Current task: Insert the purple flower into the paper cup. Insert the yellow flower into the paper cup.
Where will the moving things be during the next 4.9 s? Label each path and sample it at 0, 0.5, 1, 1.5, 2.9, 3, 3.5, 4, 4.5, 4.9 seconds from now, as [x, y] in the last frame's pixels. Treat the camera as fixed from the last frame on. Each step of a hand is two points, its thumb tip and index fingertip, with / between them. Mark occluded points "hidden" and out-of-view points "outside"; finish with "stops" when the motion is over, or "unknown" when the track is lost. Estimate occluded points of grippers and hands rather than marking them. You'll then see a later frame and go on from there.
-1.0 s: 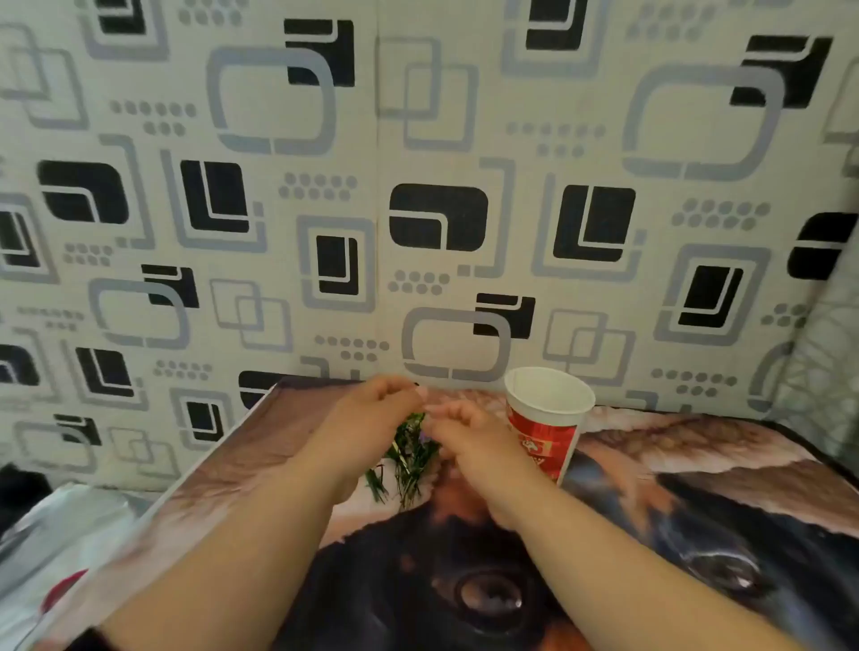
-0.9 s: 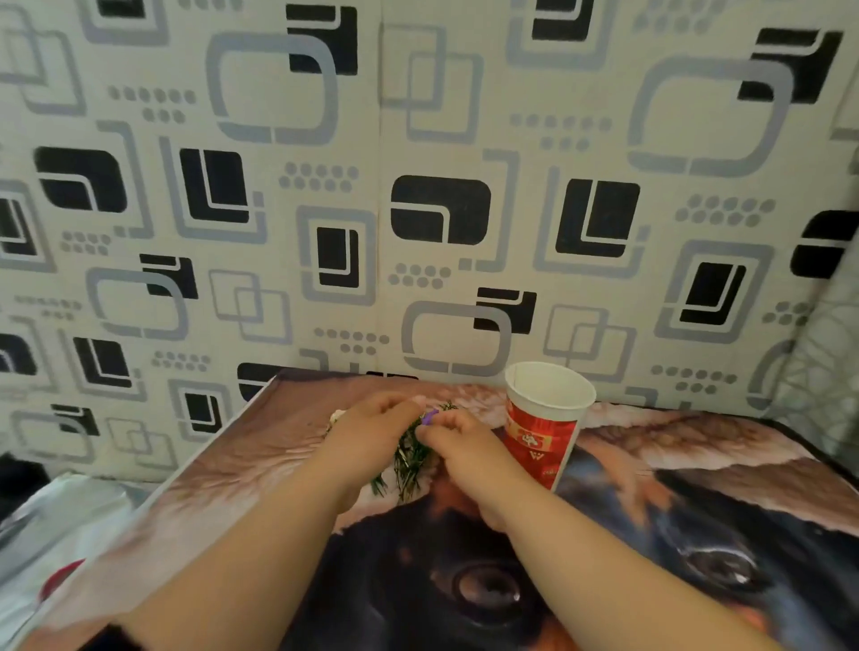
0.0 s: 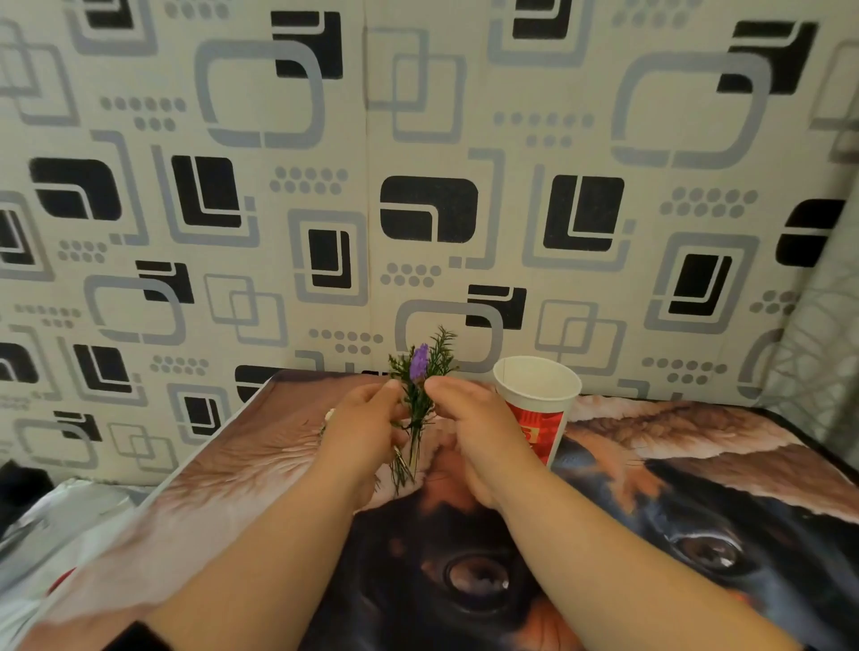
purple flower sprig: [419, 387] [467, 290] [531, 304] [527, 339] [509, 345] stops
yellow flower sprig: [399, 464] [399, 464] [399, 464] [399, 464] [399, 464] [399, 464] [371, 424] [385, 397] [426, 348] [526, 323]
left hand: [396, 378]/[402, 385] [449, 299]/[446, 281] [517, 319]/[525, 294] [513, 353]/[522, 340] [402, 421]/[395, 395] [390, 434]/[383, 402] [381, 462]/[376, 406] [395, 428]/[409, 400] [422, 387]/[442, 362] [487, 363]/[517, 353]
right hand: [419, 384]/[416, 381] [486, 302]/[472, 278] [545, 318]/[533, 296] [549, 344]/[531, 339] [406, 410]/[404, 416] [397, 428]/[397, 426] [377, 446]/[397, 439] [395, 419]/[404, 398] [427, 384]/[433, 350] [510, 353]/[490, 318]

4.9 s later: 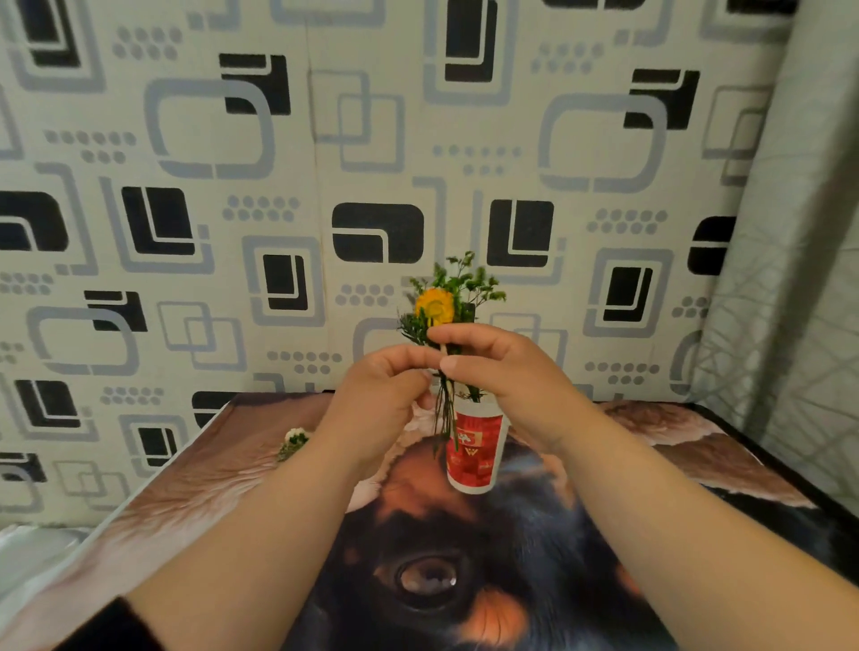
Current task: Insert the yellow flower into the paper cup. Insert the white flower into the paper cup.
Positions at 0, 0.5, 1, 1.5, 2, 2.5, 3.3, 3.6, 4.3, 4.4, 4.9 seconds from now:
yellow flower sprig: [444, 336] [529, 296] [530, 299] [486, 346] stops
white flower sprig: [293, 446] [293, 446] [293, 446] [293, 446] [293, 446] [293, 446] [304, 449] [325, 444] [366, 361] [387, 355] [510, 310]
left hand: [425, 374]/[449, 363] [453, 379]/[476, 356] [466, 400]/[483, 375] [473, 405]/[483, 381] [477, 405]/[484, 375] [461, 407]/[470, 375] [331, 477]/[318, 438] [335, 471]/[341, 445] [354, 420]/[360, 393] [364, 415]/[377, 389] [447, 411]/[453, 366]
right hand: [437, 364]/[421, 333] [506, 327]/[510, 287] [512, 326]/[516, 290] [487, 369]/[474, 349] [495, 367]/[479, 352] [489, 367]/[478, 360] [315, 455]/[307, 476] [316, 453]/[302, 471] [370, 387]/[343, 377] [386, 378]/[359, 370] [474, 363]/[478, 314]

